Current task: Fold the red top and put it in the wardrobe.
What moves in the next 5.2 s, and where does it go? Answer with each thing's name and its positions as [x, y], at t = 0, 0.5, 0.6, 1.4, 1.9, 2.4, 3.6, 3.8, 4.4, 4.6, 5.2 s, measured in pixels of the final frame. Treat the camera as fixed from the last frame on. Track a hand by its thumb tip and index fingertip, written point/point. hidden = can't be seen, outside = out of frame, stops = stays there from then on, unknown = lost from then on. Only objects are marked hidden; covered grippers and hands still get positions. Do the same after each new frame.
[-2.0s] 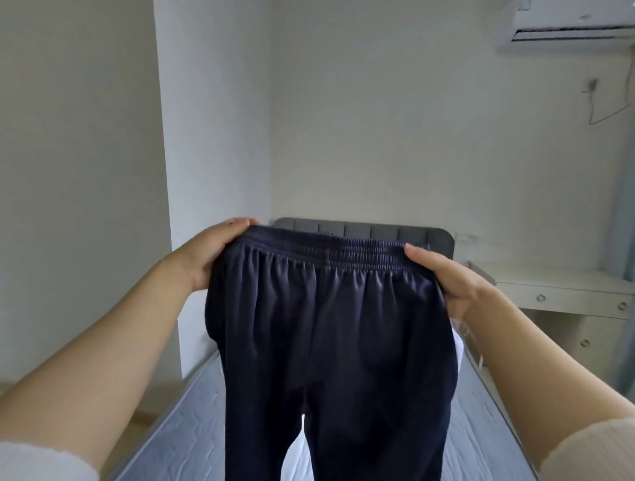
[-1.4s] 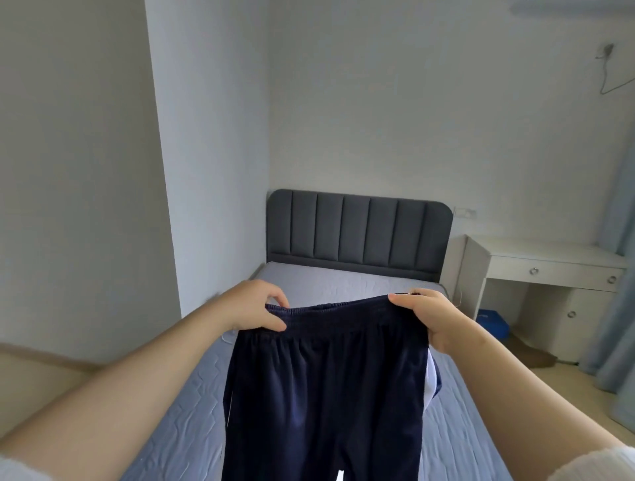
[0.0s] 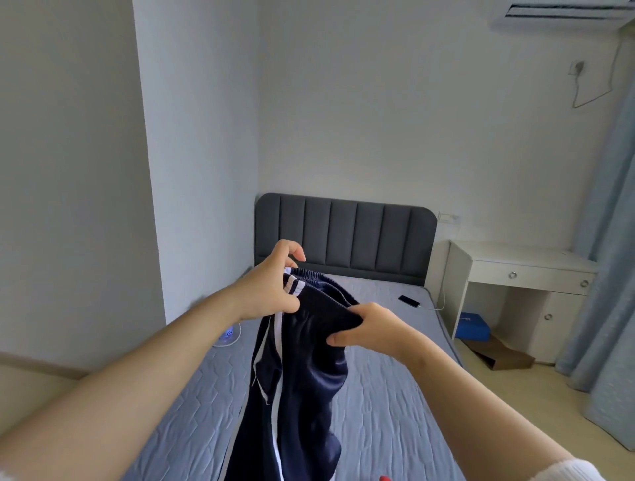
navy track pants with white stripes: [296, 382] [310, 368] [308, 372] [248, 259] [240, 249] [265, 320] [245, 448] [243, 464] [251, 442] [263, 402] [266, 422]
left hand: [292, 301]/[304, 263] [276, 291]/[274, 247] [273, 288]/[275, 256] [195, 154]/[192, 146] [168, 115]/[158, 132] [237, 234]/[235, 227] [198, 471]/[195, 462] outside [221, 419]/[219, 407] [239, 390]/[222, 365] [228, 477]/[246, 470]
right hand: [323, 337]/[327, 327] [328, 311]/[325, 285] [331, 311]/[325, 302] [280, 150]/[275, 160] [243, 142]/[229, 149] [305, 246]/[295, 240] outside/[262, 480] outside [274, 427]/[274, 424] [270, 388]/[294, 372] outside/[276, 475]

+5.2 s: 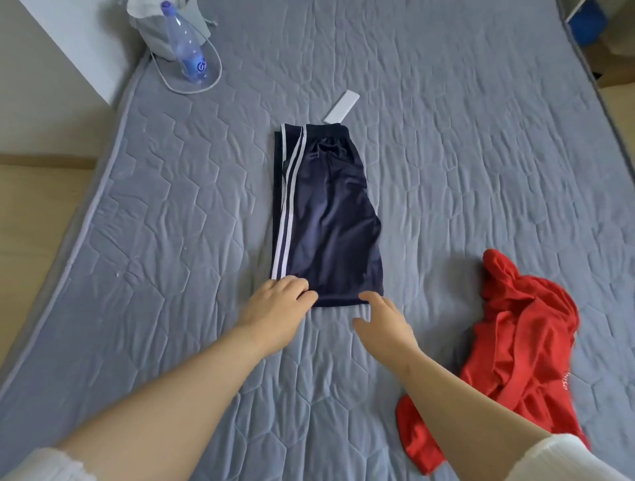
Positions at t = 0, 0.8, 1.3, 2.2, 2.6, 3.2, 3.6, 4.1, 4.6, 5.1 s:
navy track pants with white stripes: [327, 218] [323, 239] [320, 396] [331, 343] [329, 338] [320, 409] [323, 383] [322, 387] [291, 433] outside
left hand: [286, 305]/[311, 288] [279, 310]/[295, 301] outside [297, 330]/[284, 285] [295, 358]/[265, 343] [278, 411]/[266, 402] [277, 351]/[269, 339] [289, 388]/[280, 385] [256, 403]/[258, 415] unknown
right hand: [358, 314]/[359, 287] [359, 310]/[342, 300] outside [379, 333]/[393, 304] [358, 357]/[382, 344] [363, 406]/[379, 392] [379, 352]/[387, 337] [348, 386]/[356, 393] [330, 400]/[332, 408] unknown

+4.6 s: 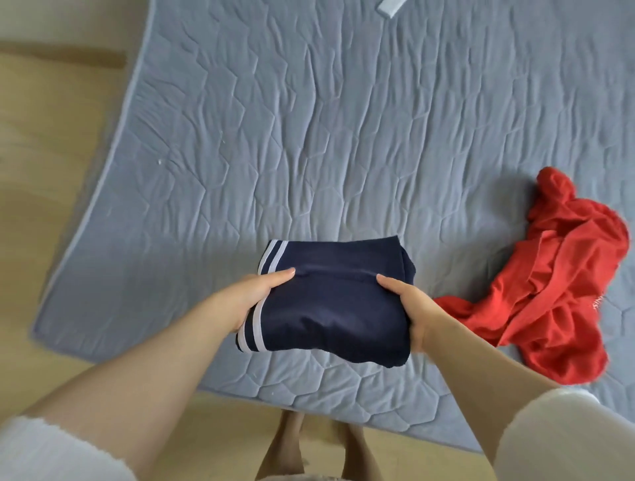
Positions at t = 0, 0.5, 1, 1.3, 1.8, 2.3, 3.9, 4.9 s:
navy track pants with white stripes: [329, 300] outside hidden hidden hidden hidden hidden hidden

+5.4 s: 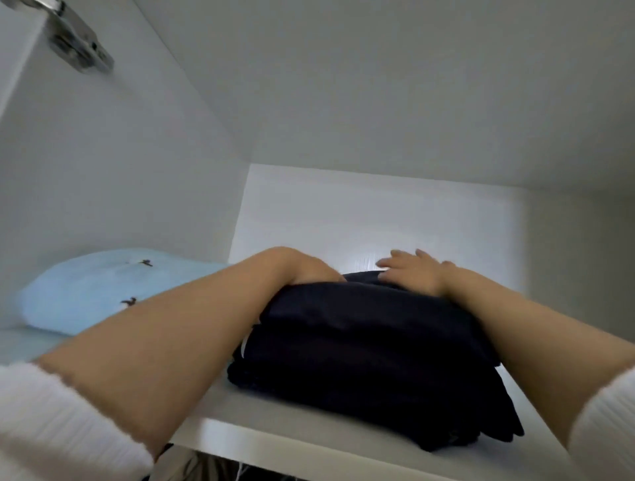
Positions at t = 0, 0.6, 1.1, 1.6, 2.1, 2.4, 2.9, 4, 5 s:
navy track pants with white stripes: [372, 309] [366, 315] [287, 312] hidden hidden hidden hidden hidden hidden
left hand: [345, 297]/[352, 301] [327, 278]/[323, 283] [441, 274]/[467, 285] unknown
right hand: [383, 269]/[375, 262] [384, 302]/[376, 311] [499, 332]/[486, 342] unknown

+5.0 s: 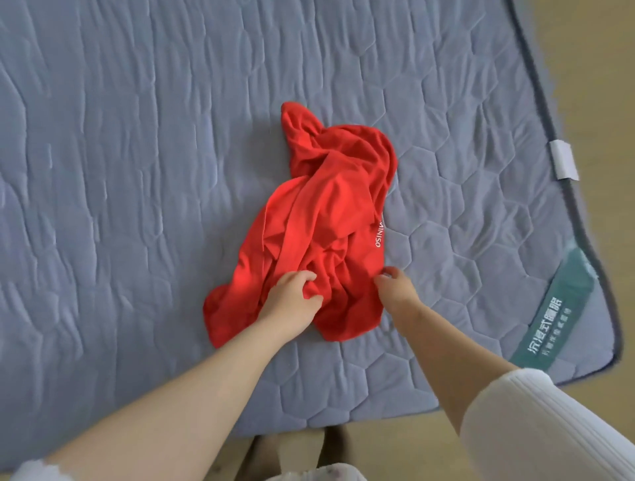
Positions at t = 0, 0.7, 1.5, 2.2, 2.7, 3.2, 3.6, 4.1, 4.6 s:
red polo shirt: [317, 228] [256, 262] hidden hidden hidden hidden hidden hidden hidden
left hand: [319, 295]/[316, 273] [179, 232]/[198, 232] unknown
right hand: [374, 278]/[376, 270] [290, 273]/[268, 241] unknown

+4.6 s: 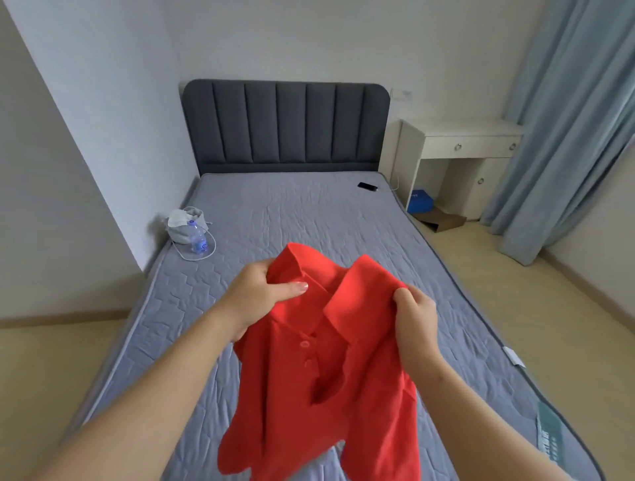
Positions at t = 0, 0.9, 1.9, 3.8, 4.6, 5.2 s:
red polo shirt: [322, 372] [312, 350] [307, 370] hidden [308, 392] [305, 376]
left hand: [305, 287]/[304, 281] [276, 268]/[278, 271] [303, 474]/[309, 443] unknown
right hand: [393, 296]/[401, 305] [342, 274]/[336, 273] [354, 447]/[369, 430] unknown

